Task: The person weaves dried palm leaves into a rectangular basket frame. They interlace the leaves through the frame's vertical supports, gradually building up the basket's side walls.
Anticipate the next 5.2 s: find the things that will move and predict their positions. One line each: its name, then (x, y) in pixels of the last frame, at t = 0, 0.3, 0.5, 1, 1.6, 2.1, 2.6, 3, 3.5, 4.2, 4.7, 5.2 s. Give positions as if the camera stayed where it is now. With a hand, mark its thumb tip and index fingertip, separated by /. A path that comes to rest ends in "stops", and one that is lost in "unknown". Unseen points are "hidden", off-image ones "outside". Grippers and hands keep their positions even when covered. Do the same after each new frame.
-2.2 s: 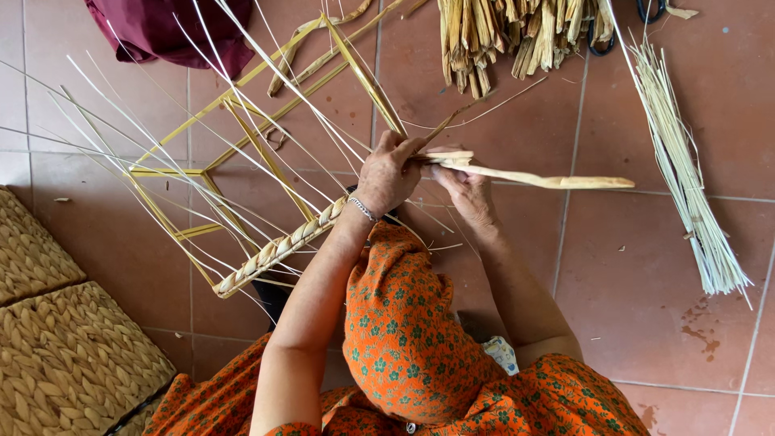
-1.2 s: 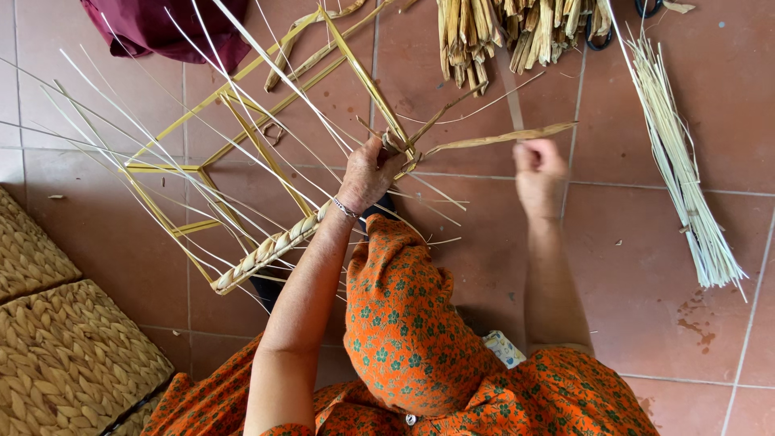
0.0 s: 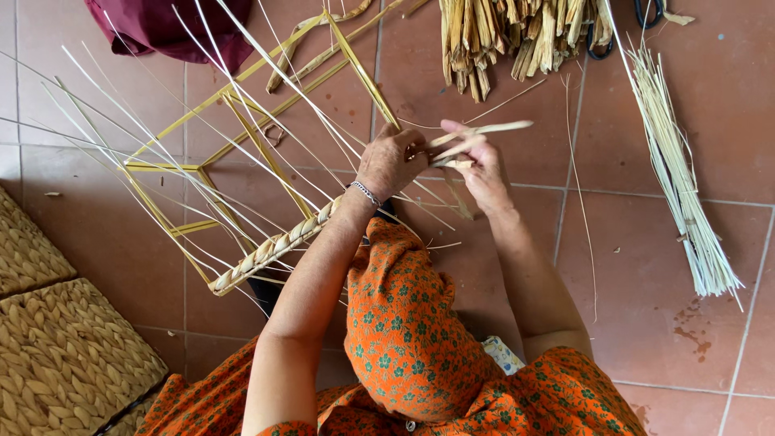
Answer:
rectangular wire basket frame: (269, 154) (271, 156) (267, 156) (264, 158) (268, 154) (271, 152) (270, 163) (262, 167) (254, 158) (252, 158) (253, 162) (244, 166)
dried palm leaf strip: hidden hidden hidden hidden hidden hidden hidden hidden hidden hidden (457, 138) (527, 130)
left hand: (423, 153)/(420, 140) (403, 138)/(408, 144) (394, 152)/(401, 148) (400, 175)/(403, 161) (380, 144)/(373, 126) (394, 142)/(371, 119) (384, 174)/(386, 162) (332, 207)/(327, 203) (317, 200)/(321, 199) (323, 207)/(325, 199) (310, 203)/(301, 193) (316, 183)/(311, 174)
right hand: (451, 148)/(446, 127) (433, 188)/(437, 195) (429, 175)/(444, 170) (425, 141)/(418, 139) (409, 130)/(411, 127) (408, 133)/(404, 130) (414, 150)/(423, 139) (411, 155)/(421, 149) (425, 100)/(429, 106) (454, 47)/(466, 38) (478, 179)/(485, 183) (537, 146)/(531, 132)

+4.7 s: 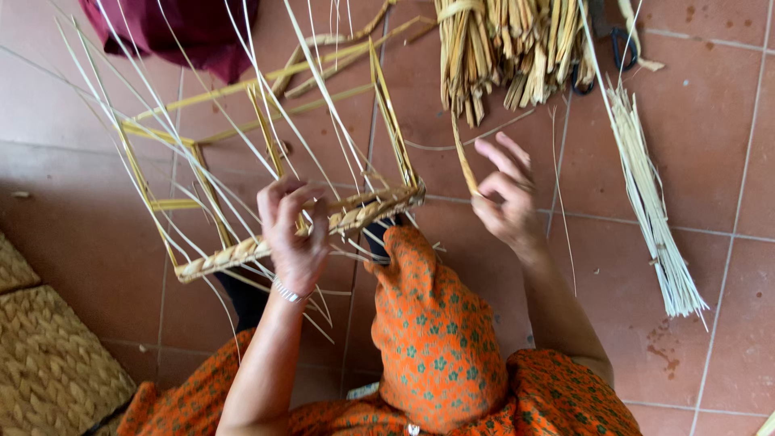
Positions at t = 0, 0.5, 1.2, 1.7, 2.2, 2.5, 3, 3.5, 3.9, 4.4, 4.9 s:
dried palm leaf strip: (464, 157) (528, 156) (445, 244) (457, 245) (458, 239) (508, 161) (396, 155) (373, 225) (366, 233) (480, 212) (443, 116)
left hand: (321, 207)/(316, 194) (338, 183)/(334, 175) (393, 201)/(388, 197) (401, 178)/(391, 182) (412, 202)/(388, 153) (402, 203)/(400, 197) (395, 182)/(371, 143) (334, 189)/(340, 175) (307, 203)/(314, 190) (388, 170)/(396, 172) (417, 191)/(406, 174)
right hand: (481, 197)/(488, 201) (535, 171)/(532, 158) (421, 179)/(411, 179) (417, 181)/(408, 177) (426, 182)/(420, 177) (536, 121)/(535, 120) (414, 146)/(418, 143) (421, 183)/(419, 176) (418, 174)/(406, 181) (427, 177)/(417, 177) (434, 174)/(422, 177)

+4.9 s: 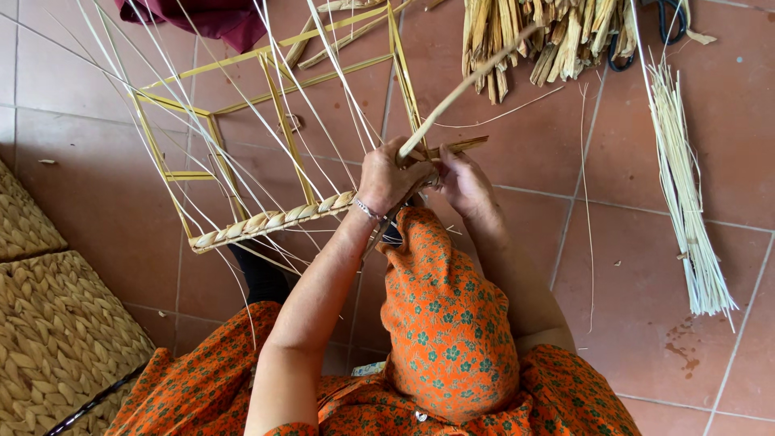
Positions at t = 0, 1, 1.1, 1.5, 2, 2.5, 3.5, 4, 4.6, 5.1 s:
rectangular wire basket frame: (286, 127) (277, 135) (271, 136) (266, 136) (271, 137) stops
dried palm leaf strip: (463, 87) (326, 209) (323, 210) (375, 217) (375, 208) (388, 251) hidden hidden hidden hidden
left hand: (431, 168)/(420, 150) (405, 191)/(407, 178) (378, 185)/(382, 182) (265, 233)/(315, 251) (386, 160)/(382, 165) (371, 183)/(380, 187) (370, 206)/(366, 193) (389, 211)/(339, 165) (386, 167)/(378, 160) (368, 197)/(350, 163)
right hand: (449, 150)/(437, 154) (426, 177)/(422, 169) (420, 170)/(416, 164) (416, 165)/(410, 152) (418, 173)/(413, 160) (410, 171)/(404, 161) (399, 160)/(409, 159) (395, 165)/(379, 157) (402, 178)/(395, 169) (397, 178)/(389, 180)

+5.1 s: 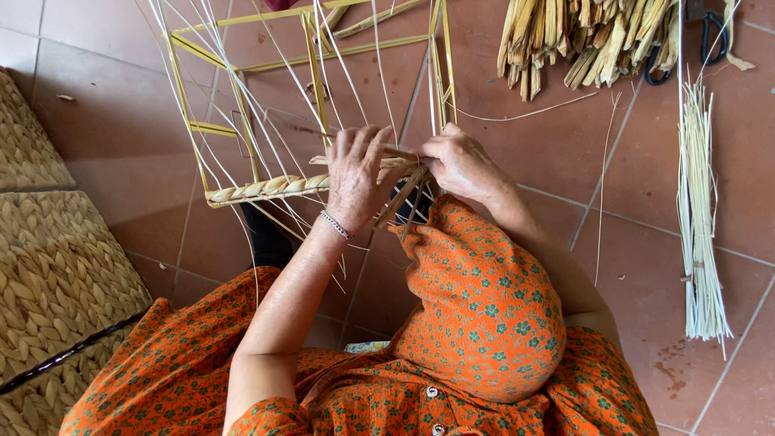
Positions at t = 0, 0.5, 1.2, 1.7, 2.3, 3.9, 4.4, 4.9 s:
rectangular wire basket frame: (317, 94) (311, 96) (311, 96) (314, 95) (319, 95) (340, 83) (340, 83) (330, 93)
dried palm leaf strip: hidden hidden hidden hidden hidden (517, 52) (429, 136) (350, 182)
left hand: (396, 171)/(386, 134) (387, 191)/(375, 155) (391, 162)/(381, 106) (376, 154)/(391, 154) (375, 167)/(368, 155) (321, 155)/(336, 125) (335, 140)/(356, 117) unknown
right hand: (427, 158)/(419, 158) (417, 140)/(421, 141) (415, 157)/(417, 151) (414, 150)/(414, 145) (405, 142)/(412, 145) (511, 81)/(516, 92) (508, 158)/(502, 166) (417, 147)/(420, 137)

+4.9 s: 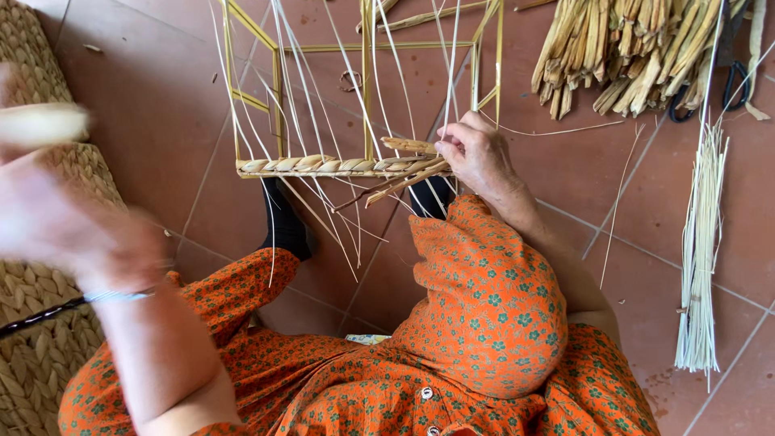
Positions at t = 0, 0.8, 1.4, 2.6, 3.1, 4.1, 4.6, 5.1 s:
dried palm leaf strip: (375, 171) (285, 204) (273, 194) (356, 226) (366, 217) (404, 187) stops
dried palm leaf strip: hidden hidden hidden hidden hidden hidden (585, 83) (497, 112)
right hand: (437, 148)/(441, 138) (444, 150)/(448, 146) (429, 151)/(422, 142) (421, 155)/(419, 152) (420, 136)/(432, 142) (581, 90)/(584, 91) (589, 99)/(580, 100) (526, 179)/(509, 185)

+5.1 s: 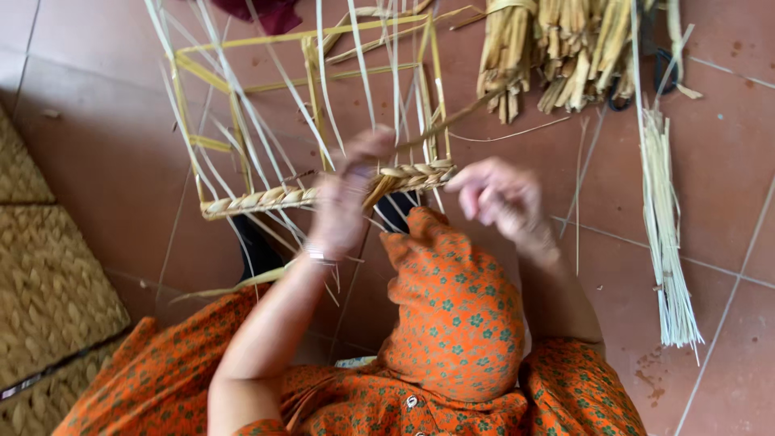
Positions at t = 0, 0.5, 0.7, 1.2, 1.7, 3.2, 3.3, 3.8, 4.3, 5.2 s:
rectangular wire basket frame: (317, 111) (310, 114) (299, 117) (299, 104) (307, 109) (313, 109) stops
dried palm leaf strip: (369, 203) (303, 261) (310, 259) (330, 242) (361, 210) (356, 265) (370, 268) (346, 261) (357, 259) (346, 259)
dried palm leaf strip: (436, 126) (132, 231) (219, 234) (260, 218) (249, 218) (273, 136) (265, 153) (96, 145) (232, 120) (267, 122)
left hand: (356, 160)/(372, 147) (102, 223)/(94, 196) (313, 187)/(310, 166) (376, 175)/(372, 167) (368, 198)/(357, 179) (349, 189)/(365, 191) (367, 201)/(373, 201) (352, 123)/(357, 107) (374, 181)/(367, 183) (362, 177)/(353, 182)
right hand: (477, 183)/(465, 190) (388, 164)/(389, 154) (390, 168)/(389, 161) (397, 176)/(397, 173) (386, 160)/(389, 148) (376, 170)/(377, 152) (372, 170)/(376, 156) (365, 176)/(368, 175) (376, 176)/(375, 170) (369, 174)/(377, 169)

